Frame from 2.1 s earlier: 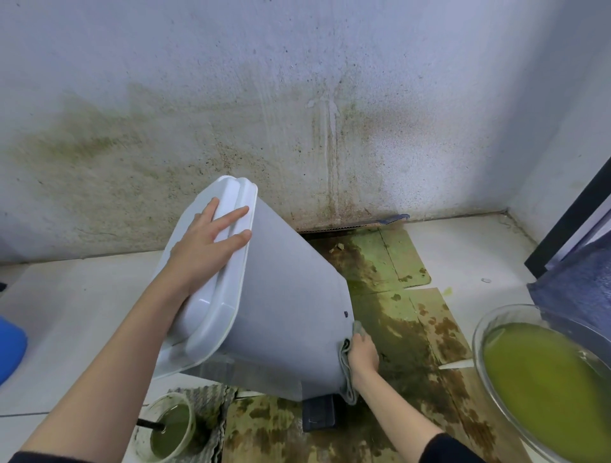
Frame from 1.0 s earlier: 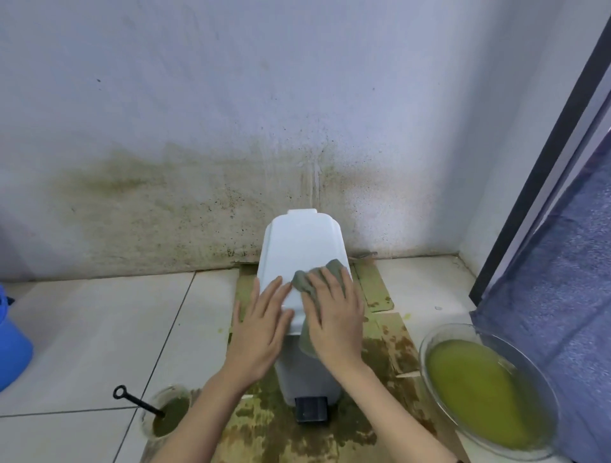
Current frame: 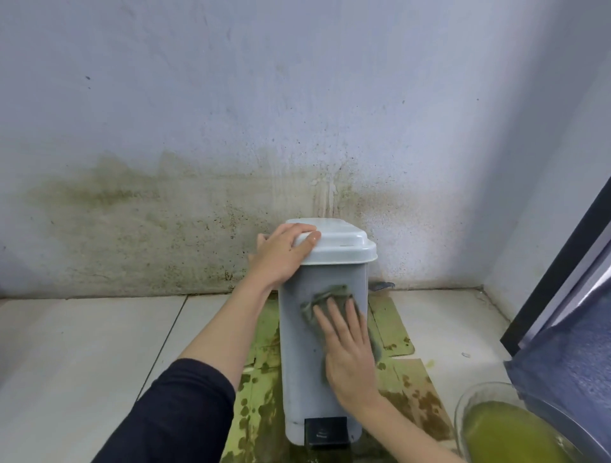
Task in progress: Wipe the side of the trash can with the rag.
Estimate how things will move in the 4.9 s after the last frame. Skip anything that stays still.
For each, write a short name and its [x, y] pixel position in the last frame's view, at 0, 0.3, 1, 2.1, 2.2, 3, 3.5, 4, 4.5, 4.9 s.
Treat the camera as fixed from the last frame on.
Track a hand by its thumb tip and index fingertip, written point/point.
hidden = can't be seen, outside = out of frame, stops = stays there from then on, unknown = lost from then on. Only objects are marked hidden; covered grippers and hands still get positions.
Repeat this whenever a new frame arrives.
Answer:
green rag: [336, 323] [336, 297] [319, 322] [372, 259] [374, 261] [335, 291] [320, 294] [322, 357] [358, 395] [370, 447]
left hand: [318, 232]/[317, 228] [325, 225]/[326, 224] [320, 229]/[320, 229] [309, 224]/[318, 229] [310, 225]/[319, 229] [312, 220]/[319, 224] [327, 232]/[317, 228] [326, 231]/[317, 228] stops
right hand: [334, 338]/[321, 302] [326, 297]/[320, 256] [334, 335]/[316, 304] [380, 236]/[390, 220] [381, 238]/[387, 220] [309, 290]/[315, 262] [307, 302]/[301, 274] [313, 375]/[314, 338] [353, 418]/[357, 382] outside/[365, 423]

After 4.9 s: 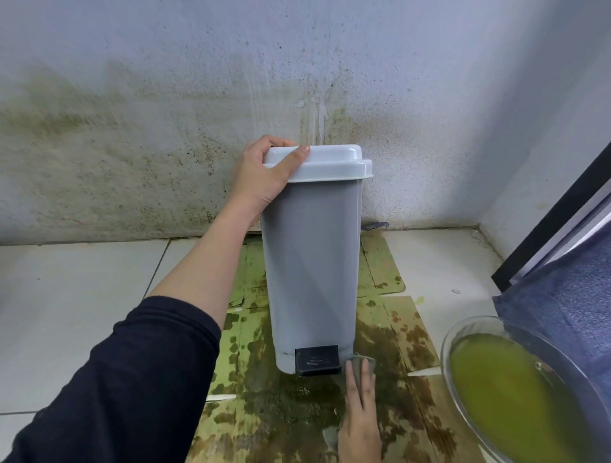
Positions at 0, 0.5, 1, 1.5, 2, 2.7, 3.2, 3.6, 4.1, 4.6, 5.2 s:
gray pedal trash can with white lid: [312, 258] [310, 256] [313, 259] [312, 257] [311, 257] [313, 264] [311, 263] [313, 260] [312, 260] [317, 262] [317, 277]
green rag: [357, 377] [296, 314] [299, 334] [294, 338] [295, 341] [315, 350] [382, 369] [347, 369] [341, 271] [343, 234] [395, 235]
left hand: [308, 146]/[298, 149] [307, 146]/[297, 150] [305, 151]/[296, 152] [304, 149]/[297, 149] [304, 149]/[295, 152] [303, 152]/[295, 153] [296, 153]/[289, 153] [299, 148]/[290, 153] [302, 150]/[292, 154] [303, 158]/[297, 157] [283, 190]/[299, 192]
right hand: [351, 406]/[353, 357] [310, 333]/[271, 301] [286, 360]/[275, 343] [297, 358]/[297, 363] [289, 359]/[280, 362] [327, 354]/[305, 357] [389, 364]/[373, 346] [348, 384]/[343, 342] [340, 285]/[343, 247] [339, 209]/[368, 189] [408, 237]/[412, 210]

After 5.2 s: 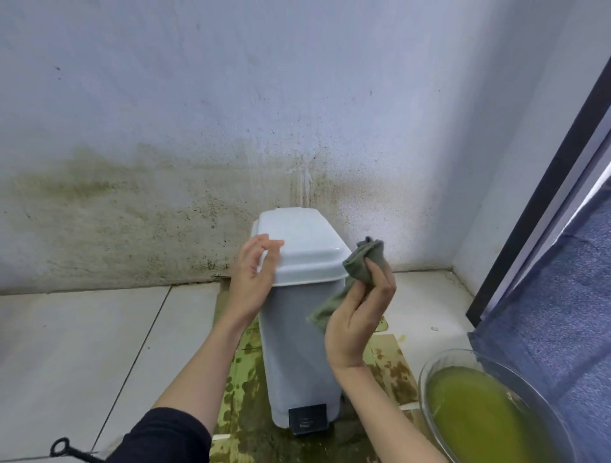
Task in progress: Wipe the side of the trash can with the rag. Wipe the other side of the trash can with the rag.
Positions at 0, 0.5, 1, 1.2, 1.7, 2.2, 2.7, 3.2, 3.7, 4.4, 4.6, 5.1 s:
gray pedal trash can with white lid: [302, 310] [303, 338] [302, 334] [304, 331] [319, 349] [312, 348] [300, 323] [301, 328] [301, 335] [301, 307] stops
green rag: [353, 275] [314, 311] [293, 314] [296, 309] [351, 313] [346, 312] [341, 262] [344, 278] [280, 300] [283, 270] [282, 260] [260, 262]
left hand: [275, 243]/[287, 244] [262, 305]/[253, 282] [273, 259]/[243, 255] [276, 265]/[255, 247] [310, 296]/[285, 281] [267, 270]/[257, 256] [257, 279]/[234, 272] [259, 282]/[239, 278] [245, 282]/[254, 272] [308, 282]/[306, 258] [283, 244]/[272, 230] [259, 247]/[241, 236]
right hand: [362, 276]/[364, 257] [274, 306]/[270, 296] [301, 308]/[346, 270] [304, 300]/[320, 271] [357, 286]/[357, 267] [333, 334]/[363, 295] [350, 266]/[354, 239] [322, 271]/[334, 251] [303, 277]/[308, 252] [332, 227]/[324, 221] [331, 229]/[323, 225] [310, 246]/[319, 232]

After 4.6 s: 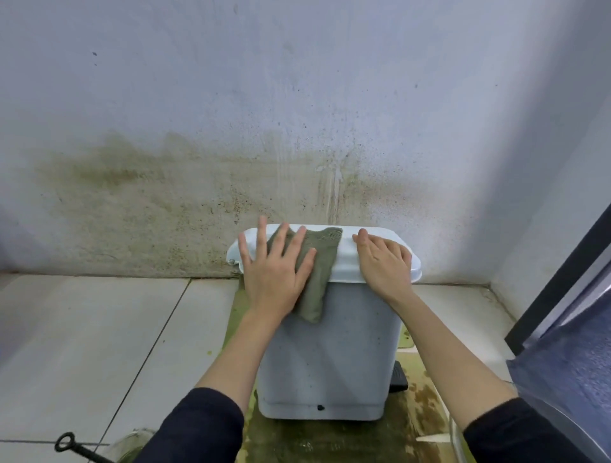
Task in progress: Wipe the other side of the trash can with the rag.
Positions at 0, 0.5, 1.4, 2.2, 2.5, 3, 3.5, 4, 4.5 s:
gray pedal trash can with white lid: [326, 320] [325, 321] [325, 311] stops
green rag: [307, 265] [283, 265] [310, 315] [300, 284] [276, 286] [280, 313] [295, 386] [308, 371] [305, 331]
left hand: [309, 248]/[298, 231] [284, 249]/[265, 235] [326, 327]/[310, 293] [298, 287]/[300, 261] [296, 273]/[268, 252] [303, 302]/[275, 276] [300, 417]/[323, 392] [317, 402]/[338, 371] [336, 353]/[338, 317]
right hand: [365, 234]/[354, 229] [339, 252]/[349, 237] [333, 234]/[345, 224] [335, 232]/[346, 224] stops

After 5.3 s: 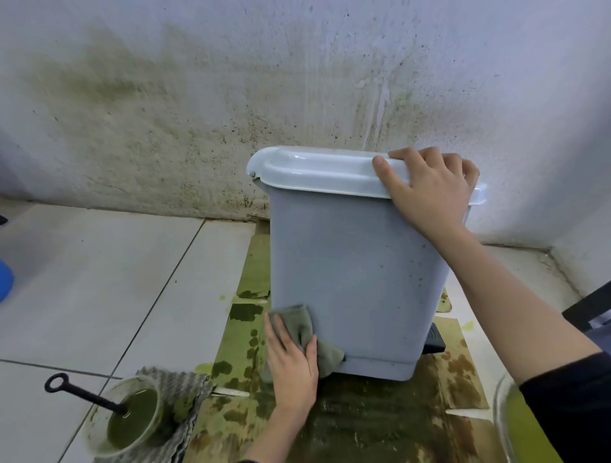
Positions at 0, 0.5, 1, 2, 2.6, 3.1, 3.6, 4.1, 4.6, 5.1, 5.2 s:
green rag: [301, 344] [321, 249] [409, 271] [415, 257] [389, 245] [316, 325] [348, 362] [405, 345] [361, 248] [389, 235] [398, 237]
left hand: [306, 330]/[267, 309] [351, 250]/[329, 211] [423, 292]/[454, 263] [425, 279]/[462, 262] [408, 263]/[437, 239] [323, 345]/[352, 338] [327, 367]/[368, 382] [396, 368]/[412, 363] [383, 264]/[409, 236] [406, 250]/[439, 223] [418, 257]/[449, 230]
right hand: [382, 162]/[395, 154] [426, 128]/[407, 147] [442, 151]/[425, 153] [453, 156]/[427, 157] [452, 156]/[426, 157] [455, 161]/[428, 162] [454, 161]/[428, 162] [453, 161]/[430, 163] [452, 158]/[429, 161] [458, 154]/[433, 158] [458, 153]/[434, 157]

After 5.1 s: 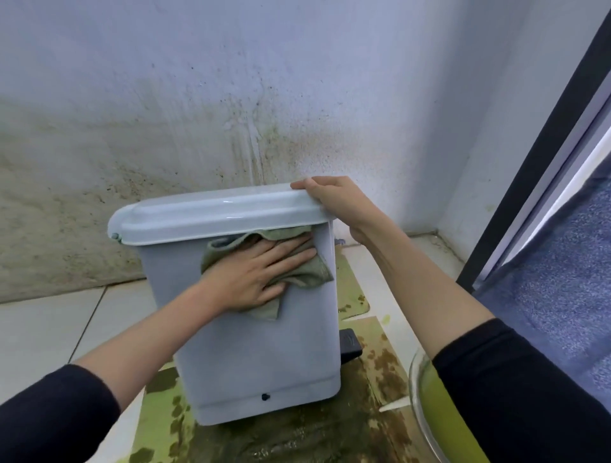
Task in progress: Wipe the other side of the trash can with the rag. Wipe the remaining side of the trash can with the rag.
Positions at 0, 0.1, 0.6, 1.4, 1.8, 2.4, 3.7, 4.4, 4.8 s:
gray pedal trash can with white lid: [244, 301] [244, 300] [242, 299] [240, 301] [241, 303] [231, 343] [222, 358] [234, 357] [189, 362]
green rag: [269, 264] [280, 264] [322, 299] [312, 397] [211, 314] [272, 306] [194, 291] [189, 313] [196, 322]
left hand: [288, 275]/[311, 243] [302, 278]/[323, 246] [341, 323]/[348, 301] [315, 425]/[300, 351] [232, 322]/[254, 294] [276, 309]/[310, 283] [225, 265]/[232, 221] [229, 224]/[224, 247] [146, 247]/[148, 234]
right hand: [303, 181]/[288, 187] [303, 180]/[288, 186] [306, 182]/[290, 188] [308, 189]/[291, 193] [310, 189]/[292, 195] [361, 204]/[315, 223] [311, 253]/[337, 214] [277, 287]/[322, 258] [259, 242]/[263, 210]

